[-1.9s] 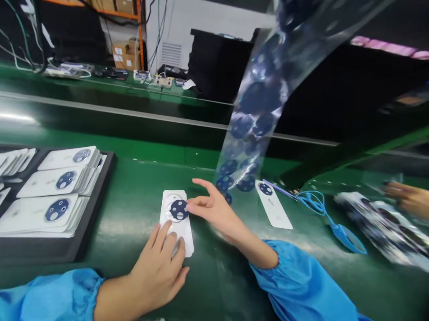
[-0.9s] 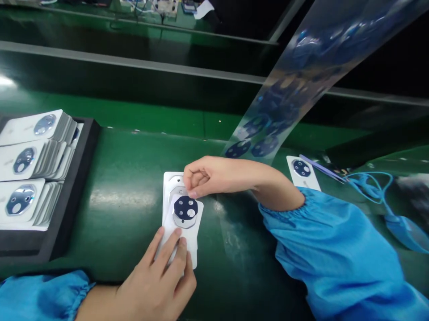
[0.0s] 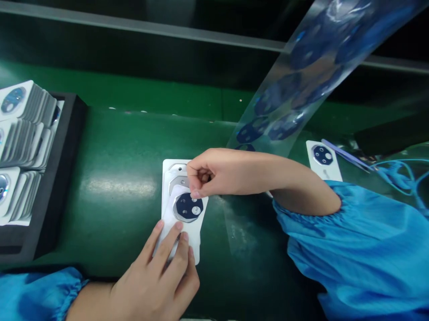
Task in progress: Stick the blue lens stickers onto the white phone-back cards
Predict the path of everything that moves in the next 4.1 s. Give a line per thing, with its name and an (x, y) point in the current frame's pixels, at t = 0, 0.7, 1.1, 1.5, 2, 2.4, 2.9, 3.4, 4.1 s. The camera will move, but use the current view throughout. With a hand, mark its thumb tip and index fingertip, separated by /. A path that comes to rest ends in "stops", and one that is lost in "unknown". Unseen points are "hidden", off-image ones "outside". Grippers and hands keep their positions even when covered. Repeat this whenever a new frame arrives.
left hand: (187, 270)/(190, 257) (188, 265)/(191, 258) (184, 263)/(191, 257) (183, 260)/(191, 257) (183, 261)/(191, 257) (182, 262)/(191, 258) (184, 265)/(191, 258) (186, 261)/(191, 257) (187, 263)/(192, 258)

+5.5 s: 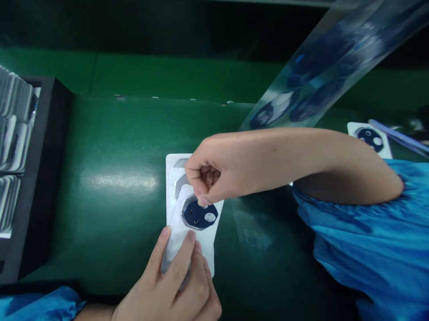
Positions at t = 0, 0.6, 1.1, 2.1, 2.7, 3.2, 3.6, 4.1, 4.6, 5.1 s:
blue lens sticker: (200, 215) (200, 213) (199, 212) (206, 212) (209, 211) (198, 211) (194, 204) (195, 208) (194, 207) (198, 208)
white phone-back card: (192, 244) (191, 243) (191, 242) (186, 241) (185, 240) (186, 241) (186, 234) (191, 236) stops
left hand: (195, 275)/(202, 270) (195, 275)/(204, 271) (196, 269)/(204, 268) (201, 282)/(205, 263) (196, 277)/(205, 264) (199, 275)/(207, 259) (198, 277)/(206, 260) (200, 274)/(205, 265) (206, 279)/(210, 254) (208, 277)/(213, 248)
right hand: (204, 202)/(210, 200) (205, 200)/(210, 200) (203, 200)/(209, 199) (218, 185)/(224, 197) (216, 186)/(231, 198) (211, 193)/(231, 212) (244, 187)/(213, 179) unknown

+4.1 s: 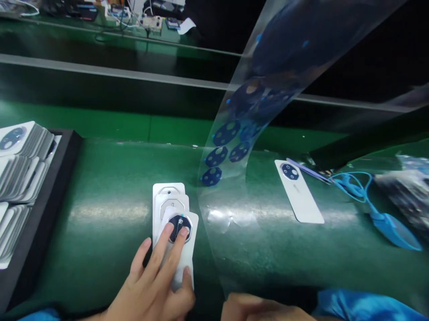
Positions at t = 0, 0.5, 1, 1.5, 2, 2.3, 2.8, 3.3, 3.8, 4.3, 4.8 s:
left hand: (184, 291)/(187, 279) (189, 295)/(192, 269) (191, 293)/(194, 264) (189, 296)/(194, 265) (188, 297)/(189, 254) (188, 294)/(188, 255) (186, 301)/(188, 253) stops

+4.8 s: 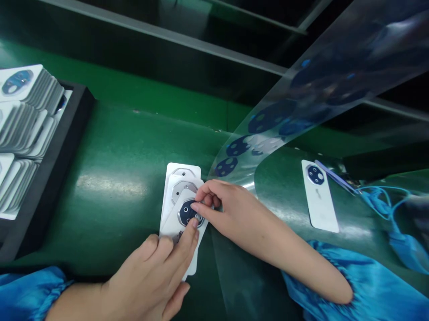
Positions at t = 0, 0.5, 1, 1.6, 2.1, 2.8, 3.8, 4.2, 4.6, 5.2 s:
blue lens sticker: (191, 213) (191, 214) (191, 214) (193, 214) (192, 213) (193, 214) (201, 214) (209, 221) (205, 222) (197, 225)
white phone-back card: (178, 238) (178, 238) (178, 238) (179, 237) (178, 237) (177, 238) (179, 237) (179, 238) (181, 240) (186, 260)
left hand: (186, 280)/(195, 235) (187, 278)/(196, 235) (186, 280)/(196, 235) (185, 278)/(198, 235) (186, 281)/(197, 236) (187, 280)/(196, 236) (182, 279)/(197, 235) (187, 284)/(200, 248) (190, 285)/(204, 248) (182, 235)/(185, 238)
right hand: (198, 204)/(199, 206) (201, 205)/(198, 214) (197, 206)/(195, 208) (204, 210)/(204, 218) (195, 211)/(195, 205) (200, 218)/(191, 221) (200, 207)/(192, 203) (215, 221)/(219, 233) unknown

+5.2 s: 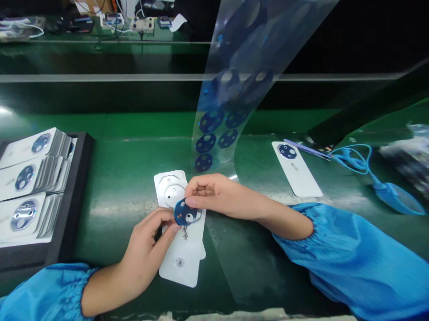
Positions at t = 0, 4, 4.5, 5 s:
white phone-back card: (184, 243) (184, 243) (184, 243) (176, 225)

